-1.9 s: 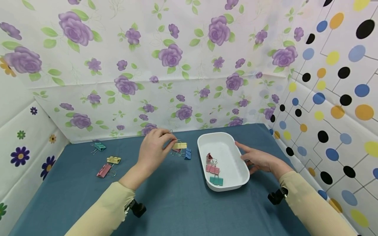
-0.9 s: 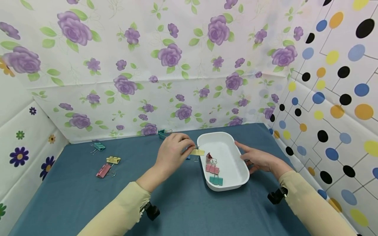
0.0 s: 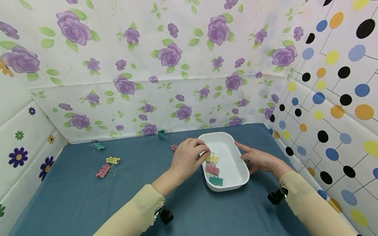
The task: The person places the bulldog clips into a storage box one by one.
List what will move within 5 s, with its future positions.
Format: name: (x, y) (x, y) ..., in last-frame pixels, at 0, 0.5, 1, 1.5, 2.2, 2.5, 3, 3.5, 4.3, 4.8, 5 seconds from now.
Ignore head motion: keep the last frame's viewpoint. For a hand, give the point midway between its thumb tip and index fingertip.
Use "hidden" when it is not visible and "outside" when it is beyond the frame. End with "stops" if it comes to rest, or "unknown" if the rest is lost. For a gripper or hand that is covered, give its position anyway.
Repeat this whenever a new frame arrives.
yellow binder clip: (213, 159) (220, 163) (226, 165) (228, 168) (229, 171) stops
left hand: (207, 153) (214, 156) (221, 159) (222, 161) (224, 163) (226, 164) (225, 162) (223, 159) (217, 154) (211, 154) (207, 154)

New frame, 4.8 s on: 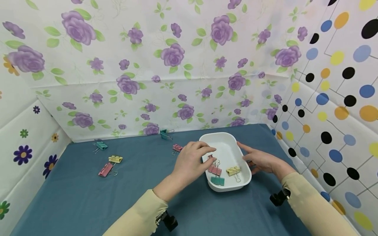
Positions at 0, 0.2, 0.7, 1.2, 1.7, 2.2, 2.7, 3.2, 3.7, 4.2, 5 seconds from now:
left hand: (213, 154) (209, 154) (201, 154) (193, 153) (182, 153) (169, 153) (160, 154) (150, 152) (140, 152) (122, 149) (109, 154)

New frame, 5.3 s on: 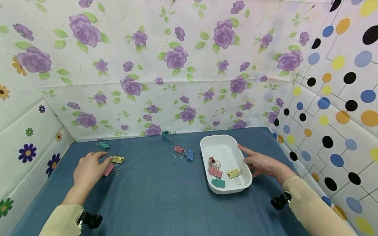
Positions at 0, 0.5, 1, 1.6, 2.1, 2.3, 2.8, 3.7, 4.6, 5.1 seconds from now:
yellow binder clip: (118, 159) (118, 159) (118, 159) (118, 159) (120, 159) (120, 159) (120, 159) (126, 158) (128, 154) (132, 153)
left hand: (110, 155) (112, 158) (114, 156) (112, 158) (113, 157) (113, 158) (114, 159) (121, 155) (122, 153) (126, 153)

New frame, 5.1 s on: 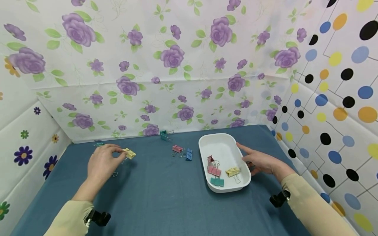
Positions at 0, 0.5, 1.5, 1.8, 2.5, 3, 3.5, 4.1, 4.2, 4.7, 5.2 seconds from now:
yellow binder clip: (129, 154) (131, 153) (136, 151) (139, 150) (149, 149) (158, 146) (167, 144) (181, 143) (183, 143) (194, 144) (204, 146)
left hand: (124, 154) (125, 153) (130, 153) (134, 152) (144, 150) (153, 148) (162, 146) (176, 144) (178, 144) (188, 145) (199, 148)

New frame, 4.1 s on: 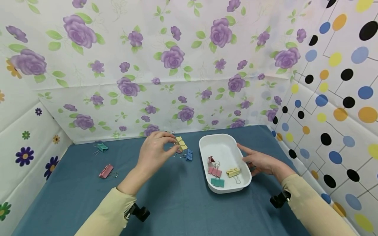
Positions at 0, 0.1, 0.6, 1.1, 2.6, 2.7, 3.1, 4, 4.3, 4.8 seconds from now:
yellow binder clip: (181, 144) (184, 143) (194, 145) (204, 147) (222, 156) (222, 156) (225, 158) (226, 170) stops
left hand: (176, 145) (178, 145) (188, 145) (199, 148) (218, 155) (218, 155) (220, 156) (221, 153) (220, 152) (217, 150)

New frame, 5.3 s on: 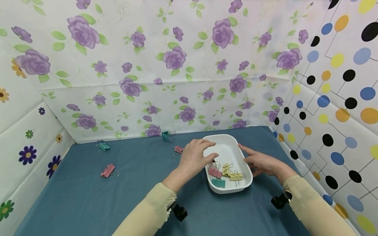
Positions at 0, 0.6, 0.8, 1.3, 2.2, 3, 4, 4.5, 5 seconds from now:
left hand: (214, 149) (204, 146) (200, 146) (188, 144) (165, 144) (132, 150) (106, 158) (106, 167) (107, 166)

